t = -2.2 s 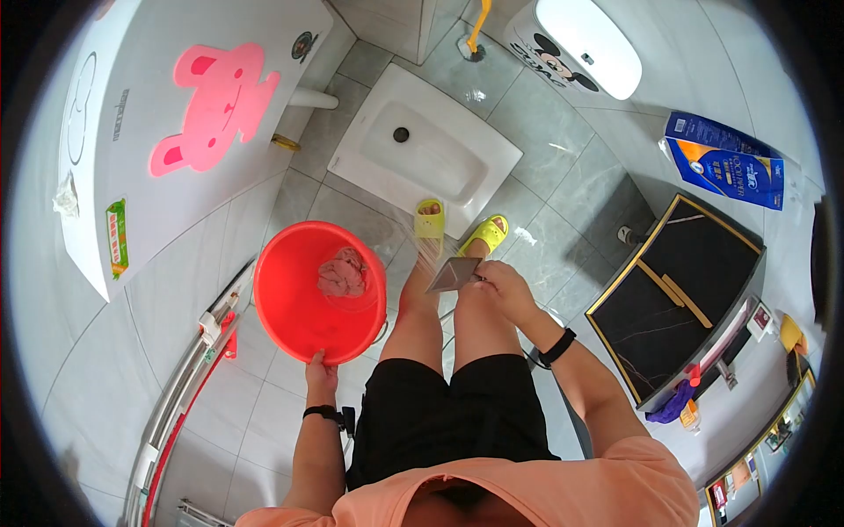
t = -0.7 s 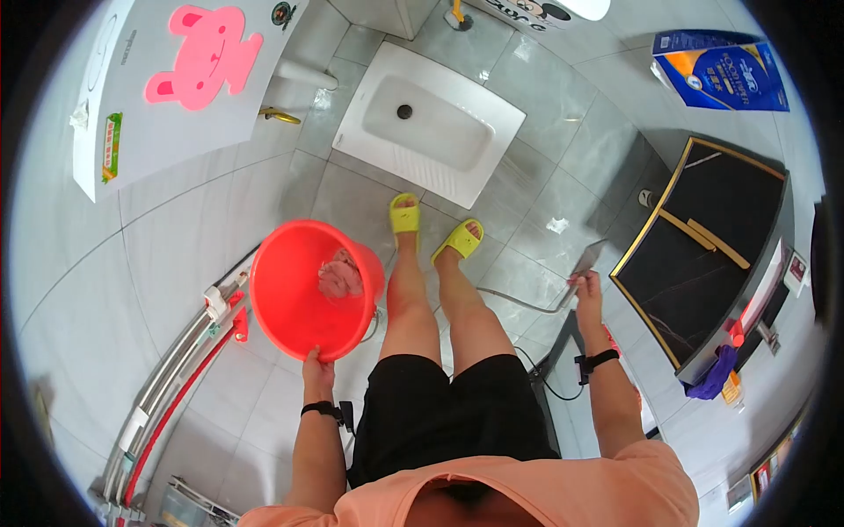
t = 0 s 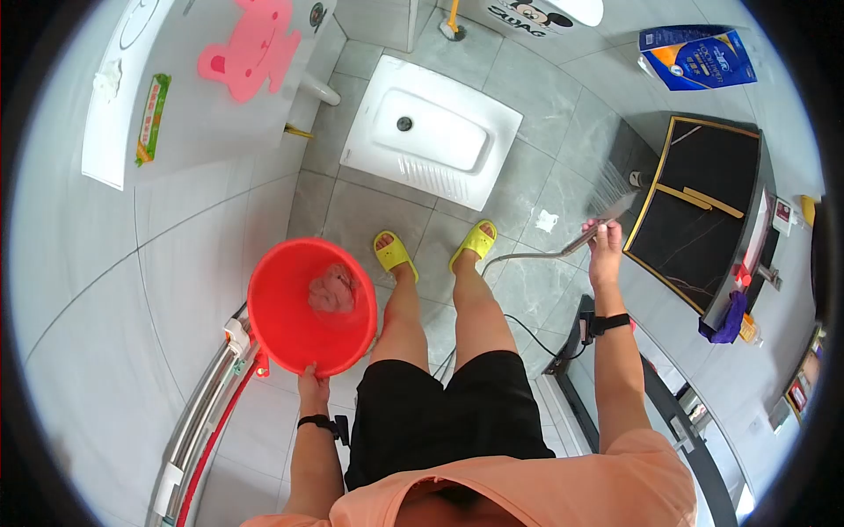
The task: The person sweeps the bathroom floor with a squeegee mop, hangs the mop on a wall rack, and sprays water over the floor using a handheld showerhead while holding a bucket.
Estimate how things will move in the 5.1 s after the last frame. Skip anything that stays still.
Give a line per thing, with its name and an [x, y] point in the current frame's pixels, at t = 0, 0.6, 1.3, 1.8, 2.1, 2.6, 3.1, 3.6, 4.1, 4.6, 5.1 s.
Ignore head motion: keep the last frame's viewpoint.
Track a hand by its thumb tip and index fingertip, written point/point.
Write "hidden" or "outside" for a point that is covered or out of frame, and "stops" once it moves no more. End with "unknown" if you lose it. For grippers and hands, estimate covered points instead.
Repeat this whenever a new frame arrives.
red plastic bucket: [313, 307] [307, 303] [312, 301] [312, 307] [311, 313] [310, 325] [310, 328] [309, 327] [309, 323] [311, 319] [312, 312]
handheld showerhead: [613, 213] [606, 247] [643, 252] [559, 202] [455, 277] [358, 298] [347, 294] [356, 260] [403, 270] [593, 230] [591, 163]
crumpled pink cloth: [332, 290] [327, 285] [334, 285] [332, 290] [330, 297] [327, 309] [325, 312] [325, 311] [326, 305] [331, 302] [332, 295]
left hand: [313, 358]/[306, 350] [307, 353]/[303, 346] [311, 354]/[305, 343] [312, 358]/[306, 349] [314, 364]/[309, 356] [318, 372]/[313, 366] [317, 375]/[315, 370] [315, 373]/[313, 368] [316, 370]/[312, 365] [317, 367]/[312, 360] [316, 362]/[312, 355]
right hand: [603, 222]/[601, 218] [605, 249]/[602, 247] [635, 257]/[631, 255] [552, 220]/[549, 216] [470, 286]/[472, 276] [388, 298]/[384, 294] [373, 297]/[373, 293] [378, 270]/[381, 263] [422, 278]/[424, 267] [581, 241]/[580, 239] [588, 177]/[586, 175]

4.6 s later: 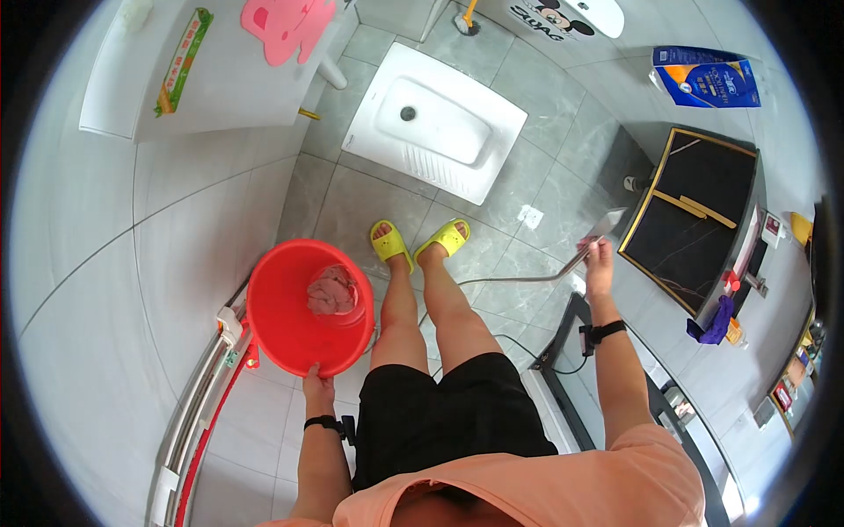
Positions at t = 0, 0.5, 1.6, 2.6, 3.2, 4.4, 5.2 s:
red plastic bucket: [310, 308] [313, 301] [313, 302] [315, 297] [313, 292] [316, 291] [328, 272]
handheld showerhead: [601, 229] [605, 166] [630, 120] [612, 93] [595, 131] [595, 177] [627, 329]
crumpled pink cloth: [331, 291] [334, 284] [333, 285] [334, 280] [332, 275] [334, 275] [355, 262]
left hand: [317, 359]/[310, 352] [316, 354]/[312, 347] [316, 355]/[312, 348] [319, 350]/[313, 344] [316, 346]/[308, 339] [317, 346]/[310, 338] [316, 326]/[307, 314]
right hand: [590, 240]/[588, 238] [602, 180]/[600, 178] [620, 138]/[615, 134] [611, 115]/[603, 113] [597, 153]/[589, 153] [591, 192]/[586, 190] [618, 334]/[615, 331]

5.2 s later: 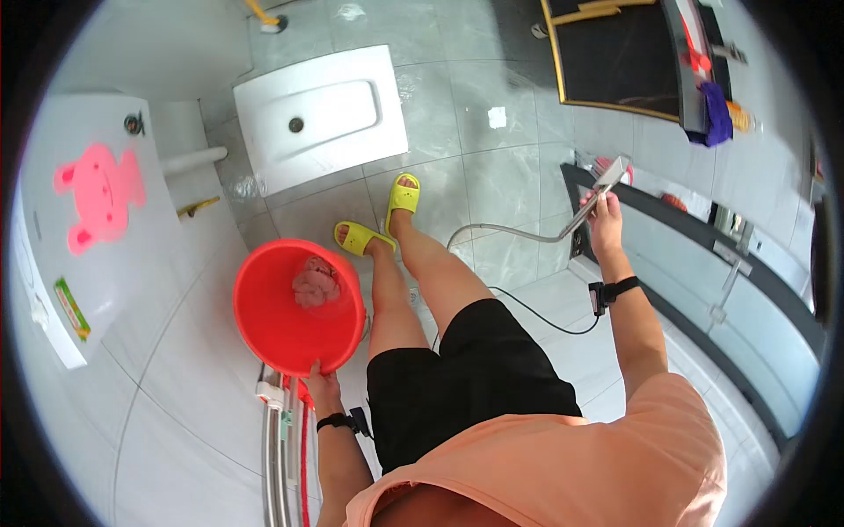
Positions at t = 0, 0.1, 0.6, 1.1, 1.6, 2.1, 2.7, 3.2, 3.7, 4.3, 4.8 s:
red plastic bucket: [299, 307] [298, 299] [336, 230] [404, 177] [419, 189] [435, 217] [420, 227] [410, 238] [408, 245] stops
handheld showerhead: [608, 179] [618, 204] [619, 293] [594, 333] [584, 306] [599, 284] [609, 272] [619, 244] [601, 219] [605, 240] [570, 238]
crumpled pink cloth: [315, 283] [315, 276] [365, 214] [421, 181] [432, 191] [449, 216] [442, 219] [433, 227] [431, 231] stops
left hand: [316, 356]/[307, 349] [312, 351]/[303, 345] [336, 296]/[325, 287] [394, 237]/[379, 226] [416, 245]/[398, 235] [430, 275]/[416, 265] [412, 291]/[404, 278] [406, 302]/[398, 295] [405, 310]/[395, 299] stops
right hand: [602, 191]/[597, 190] [609, 214]/[604, 211] [617, 297]/[614, 295] [590, 333]/[586, 332] [581, 311]/[579, 309] [595, 290]/[592, 288] [606, 279]/[603, 277] [615, 251]/[613, 249] [602, 230]/[599, 228] [605, 247]/[603, 244] [577, 249]/[575, 247]

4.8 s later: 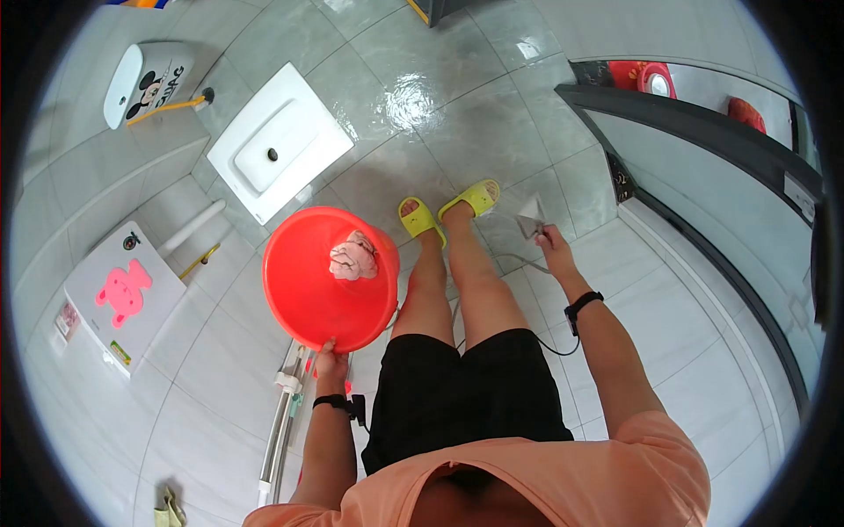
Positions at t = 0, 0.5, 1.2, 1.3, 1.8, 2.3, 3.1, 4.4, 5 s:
handheld showerhead: [531, 219] [539, 221] [479, 198] [481, 198] [541, 215] [611, 176] [482, 105] [432, 161] [383, 144]
right hand: [541, 232]/[542, 229] [541, 233]/[540, 231] [491, 212]/[490, 207] [491, 212]/[489, 206] [541, 229]/[539, 224] [605, 188]/[603, 184] [487, 125]/[487, 119] [450, 172]/[447, 163] [404, 156]/[402, 147]

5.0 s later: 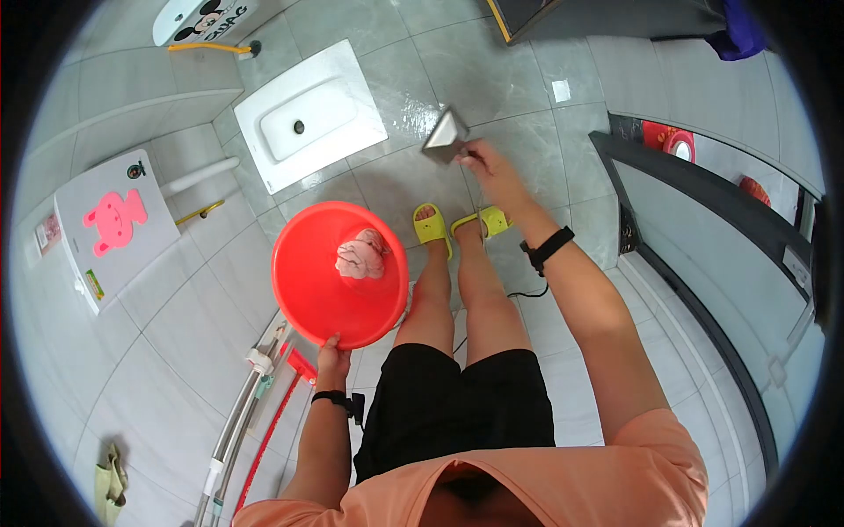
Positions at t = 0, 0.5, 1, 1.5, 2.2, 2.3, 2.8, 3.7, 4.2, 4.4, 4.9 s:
red plastic bucket: [340, 274] [327, 268] [394, 194] [558, 168] [581, 159] [580, 159] [567, 173] stops
handheld showerhead: [447, 138] [515, 177] [599, 259] [558, 332] [457, 330] [457, 323] [473, 305] [574, 355] [625, 302] [611, 314] [533, 343]
crumpled pink cloth: [361, 256] [354, 240] [423, 159] [577, 165] [579, 187] [577, 189] [563, 190] [563, 190] [563, 190] [563, 190] hidden
left hand: [337, 330]/[331, 321] [332, 330]/[328, 321] [350, 260]/[344, 238] [521, 153]/[521, 137] [559, 138]/[555, 130] [547, 139]/[536, 129] [467, 292]/[462, 282] [570, 346]/[563, 342] [624, 305]/[620, 300] [610, 315]/[608, 309] [532, 342]/[534, 336]
right hand: [465, 155]/[464, 146] [527, 196]/[525, 189] [598, 275]/[598, 273] [550, 338]/[548, 338] [449, 344]/[454, 345] [446, 339]/[452, 339] [451, 317]/[456, 315] [537, 353]/[544, 356] [332, 303]/[340, 305] [294, 248]/[299, 246] [279, 221]/[284, 220]

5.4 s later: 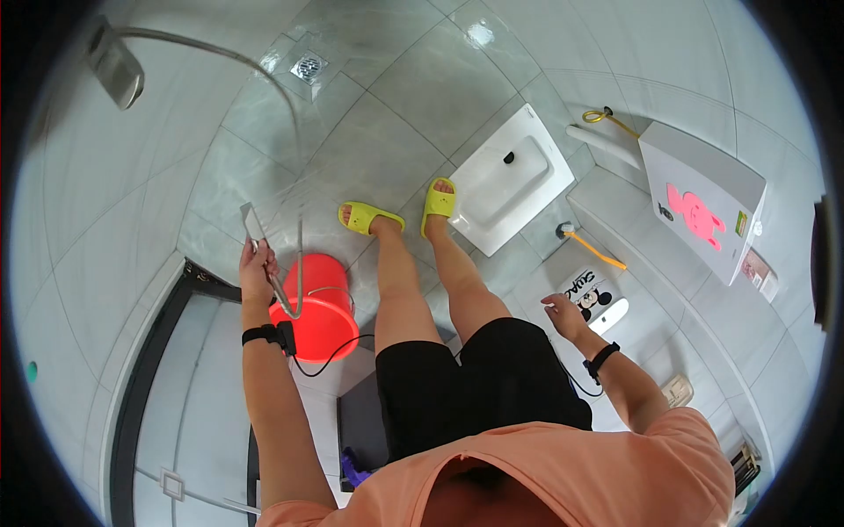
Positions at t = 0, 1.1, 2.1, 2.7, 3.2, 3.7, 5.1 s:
handheld showerhead: [253, 227] [325, 175] [311, 80] outside [451, 5] [502, 62] [602, 103]
left hand: [262, 236]/[263, 241] [333, 182]/[331, 191] [318, 85]/[318, 90] outside [457, 12]/[450, 13] [513, 65]/[506, 63] [600, 116]/[595, 102]
right hand: [548, 305]/[545, 299] [558, 305]/[556, 301] [517, 310]/[515, 304] [508, 320]/[505, 316] [499, 330]/[496, 327] [499, 336]/[495, 333] [503, 350]/[498, 347]

